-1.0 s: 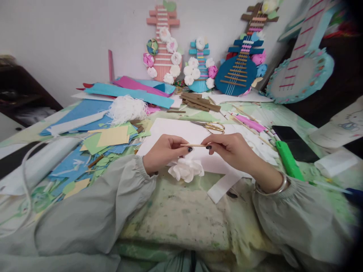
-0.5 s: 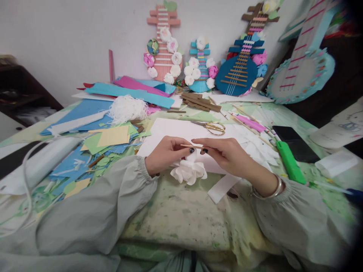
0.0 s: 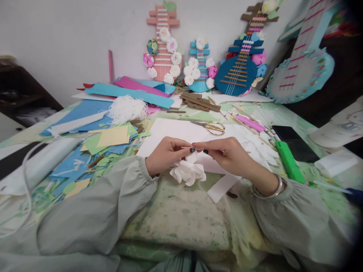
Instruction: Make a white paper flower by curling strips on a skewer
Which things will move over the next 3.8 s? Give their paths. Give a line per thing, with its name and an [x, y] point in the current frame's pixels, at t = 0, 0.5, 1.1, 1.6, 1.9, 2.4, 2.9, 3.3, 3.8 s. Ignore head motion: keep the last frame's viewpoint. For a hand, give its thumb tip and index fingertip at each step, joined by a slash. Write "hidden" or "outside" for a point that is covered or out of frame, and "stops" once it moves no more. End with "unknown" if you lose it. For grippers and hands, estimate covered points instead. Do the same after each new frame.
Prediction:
white paper flower: [188, 171] [191, 169] [192, 166] [193, 166] [195, 166] [194, 163] stops
left hand: [195, 150]/[198, 151] [195, 146]/[197, 150] [195, 149]/[197, 151] [198, 151]/[199, 151] [199, 153]/[199, 150] [197, 152]/[196, 145] [198, 153]/[196, 144] stops
right hand: [211, 151]/[192, 146] [210, 149]/[192, 147] [204, 148]/[202, 150] [201, 149]/[201, 151] [201, 148]/[202, 151] [203, 146]/[205, 150] [201, 146]/[205, 149] stops

